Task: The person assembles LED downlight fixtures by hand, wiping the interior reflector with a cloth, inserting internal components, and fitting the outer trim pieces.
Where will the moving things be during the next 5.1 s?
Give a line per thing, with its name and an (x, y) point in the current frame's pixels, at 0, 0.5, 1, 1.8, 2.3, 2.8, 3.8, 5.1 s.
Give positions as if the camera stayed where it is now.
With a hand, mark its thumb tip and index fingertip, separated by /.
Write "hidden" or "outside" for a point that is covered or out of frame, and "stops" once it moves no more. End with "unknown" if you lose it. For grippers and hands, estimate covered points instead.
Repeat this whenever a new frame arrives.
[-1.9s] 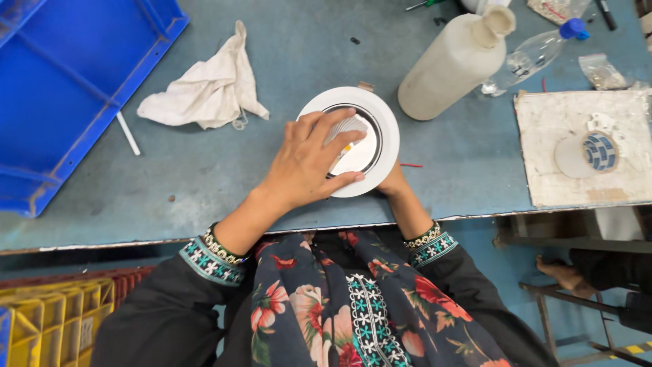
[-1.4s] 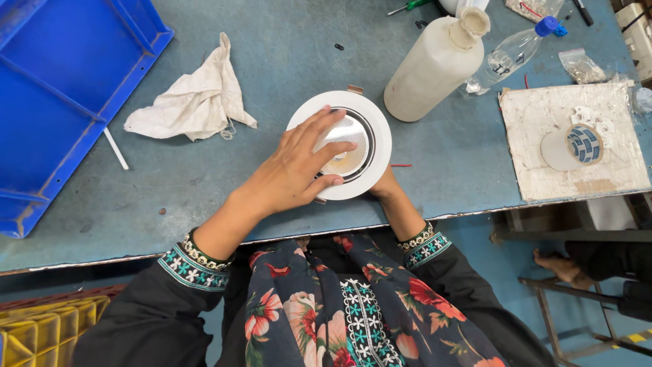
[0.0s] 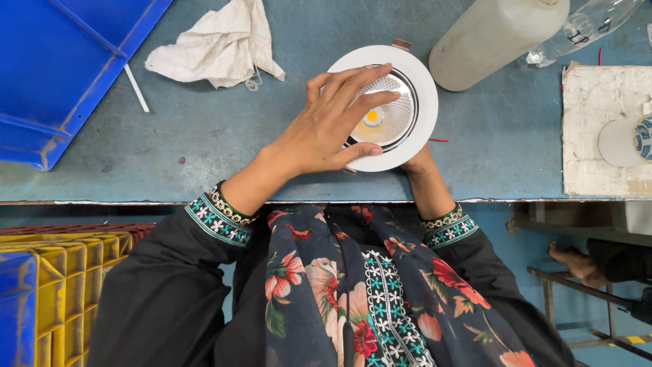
white downlight with faceted reflector: (377, 108) (382, 109) (377, 109) (377, 114) (358, 121) (362, 131) (353, 130) (362, 140)
left hand: (383, 153)/(395, 95) (386, 161)/(395, 97) (383, 151)/(391, 94) (376, 157)/(389, 104) (351, 155)/(363, 109) (348, 163)/(365, 119) (335, 153)/(341, 115) (363, 160)/(351, 112)
right hand: (372, 139)/(385, 85) (373, 138)/(385, 86) (373, 134)/(383, 89) (372, 139)/(383, 87) (363, 153)/(380, 97) (367, 163)/(381, 94) (373, 171)/(377, 89) (366, 174)/(378, 85)

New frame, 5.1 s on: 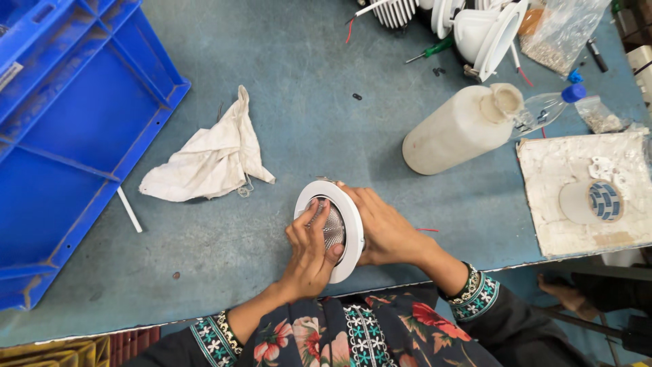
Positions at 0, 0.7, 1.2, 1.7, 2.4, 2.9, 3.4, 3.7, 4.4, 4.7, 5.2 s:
white downlight with faceted reflector: (333, 230) (341, 213) (340, 216) (327, 219) (258, 33) (242, 17) stops
white downlight housing: hidden hidden hidden hidden hidden hidden outside outside outside outside (316, 47)
white downlight housing: hidden hidden hidden hidden hidden hidden outside outside outside outside (357, 90)
left hand: (338, 247)/(323, 207) (346, 275)/(318, 211) (359, 246)/(339, 199) (317, 222)/(320, 203) (252, 18)/(236, 3) (284, 5)/outside outside outside outside (339, 13)/outside (337, 119)/(339, 63)
right hand: (344, 259)/(338, 185) (404, 238)/(426, 195) (409, 227)/(416, 210) (405, 231)/(410, 220) (401, 227)/(405, 218) (404, 228)/(409, 220) (406, 239)/(410, 231) (402, 248)/(405, 241) (398, 249)/(401, 242) (409, 234)/(412, 226) (403, 230)/(410, 218)

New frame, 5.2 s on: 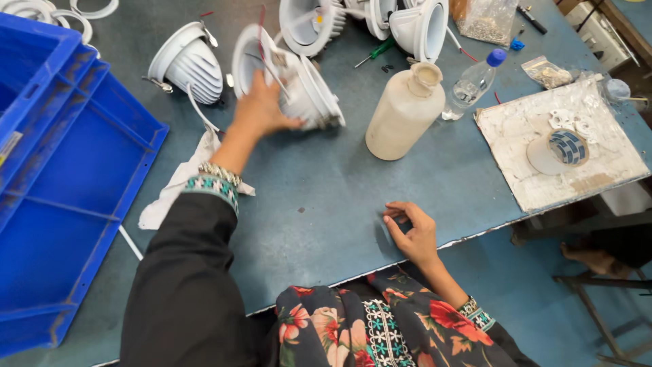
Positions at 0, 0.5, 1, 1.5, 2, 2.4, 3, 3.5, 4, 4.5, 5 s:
white downlight housing: (260, 64) (301, 120) stops
white downlight housing: (312, 95) (359, 156) stops
left hand: (300, 126)/(288, 73) (333, 211)/(326, 157) (283, 266)/(255, 249) (295, 259)/(270, 248) (349, 254)/(333, 269) (420, 215)/(402, 212) (408, 222)/(394, 213) (407, 249)/(401, 232) (298, 300)/(300, 276) (249, 286)/(270, 262) (278, 293)/(281, 255)
right hand: (387, 218)/(391, 205) (395, 231)/(394, 210) (427, 242)/(400, 229) (420, 249)/(402, 229) (409, 256)/(391, 234) (404, 251)/(388, 225) (427, 244)/(404, 219) (432, 225)/(399, 210) (423, 228)/(405, 208) (408, 241)/(405, 217) (421, 237)/(413, 212)

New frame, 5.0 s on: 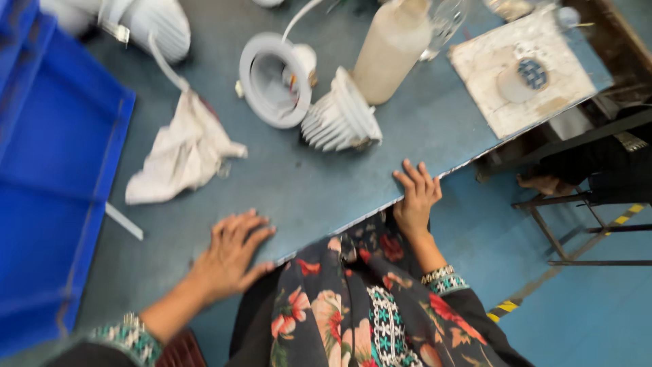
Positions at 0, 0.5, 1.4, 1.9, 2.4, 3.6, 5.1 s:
white cloth: (183, 153) (183, 153) (187, 174) (280, 203) (306, 182) (303, 198) (288, 192)
left hand: (272, 265)/(271, 228) (281, 260)/(277, 222) (173, 130)/(170, 127) (316, 181)/(312, 149) (321, 189)/(314, 146) (297, 183)/(308, 175) (301, 169)/(300, 141)
right hand: (406, 196)/(398, 173) (414, 195)/(408, 173) (376, 210)/(373, 196) (330, 175)/(330, 161) (337, 167)/(334, 161) (339, 174)/(339, 170) (371, 61)/(426, 31)

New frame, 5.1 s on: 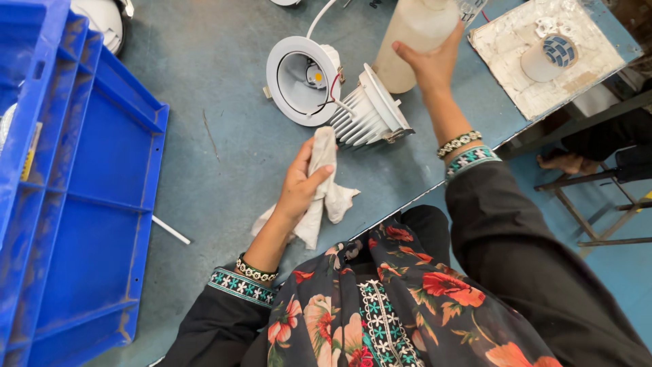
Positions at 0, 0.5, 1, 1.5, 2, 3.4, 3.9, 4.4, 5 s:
white downlight housing: (369, 109) (369, 109) (369, 109) (369, 109) (369, 109) (372, 144) (365, 165) (369, 168) (367, 172)
white cloth: (320, 192) (359, 189) (358, 192) (329, 184) (302, 181) (302, 176) (304, 195) (300, 159) (302, 158)
large off-white plastic bottle: (416, 41) (430, 82) (419, 91) (474, 74) (467, 62) stops
left hand: (331, 166)/(327, 138) (371, 176)/(369, 133) (373, 180)/(375, 139) (343, 172)/(340, 136) (304, 149)/(302, 128) (319, 153)/(317, 130) (374, 182)/(391, 170) (367, 183)/(382, 178) (367, 187)/(382, 179)
right hand: (394, 45)/(452, 6) (441, 97)/(453, 59) (427, 111)/(445, 66) (457, 86)/(512, 54) (408, 142)/(433, 132) (396, 178)/(407, 120) (389, 195)/(393, 129) (387, 198)/(390, 131) (387, 201)/(387, 133)

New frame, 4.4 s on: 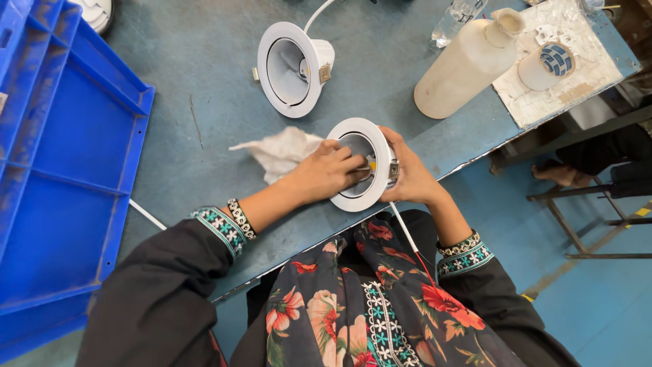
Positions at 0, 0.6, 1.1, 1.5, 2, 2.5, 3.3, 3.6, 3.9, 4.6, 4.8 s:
white downlight housing: (361, 164) (359, 168) (341, 162) (311, 176) (303, 174) (329, 172) (351, 203) (356, 216) (359, 218) (364, 183) (363, 176)
white cloth: (285, 152) (288, 152) (284, 173) (282, 144) (275, 149) (281, 155) (282, 173) (282, 173) (283, 172) (279, 160) (278, 166)
left hand: (353, 179)/(367, 174) (353, 183)/(368, 175) (353, 183)/(369, 167) (346, 181)/(359, 173) (346, 174)/(358, 161) (343, 185)/(361, 177) (345, 188)/(366, 173) (350, 190)/(365, 181) (348, 193)/(364, 189) (342, 187)/(365, 178) (327, 170)/(340, 159)
right hand: (371, 195)/(377, 128) (372, 197)/(374, 129) (365, 196)/(369, 128) (365, 201)/(367, 130) (364, 200)/(370, 131) (368, 201)/(372, 133) (369, 199)/(368, 134) (367, 202)/(365, 137) (367, 203)/(366, 136) (374, 201)/(379, 134) (375, 202)/(382, 135)

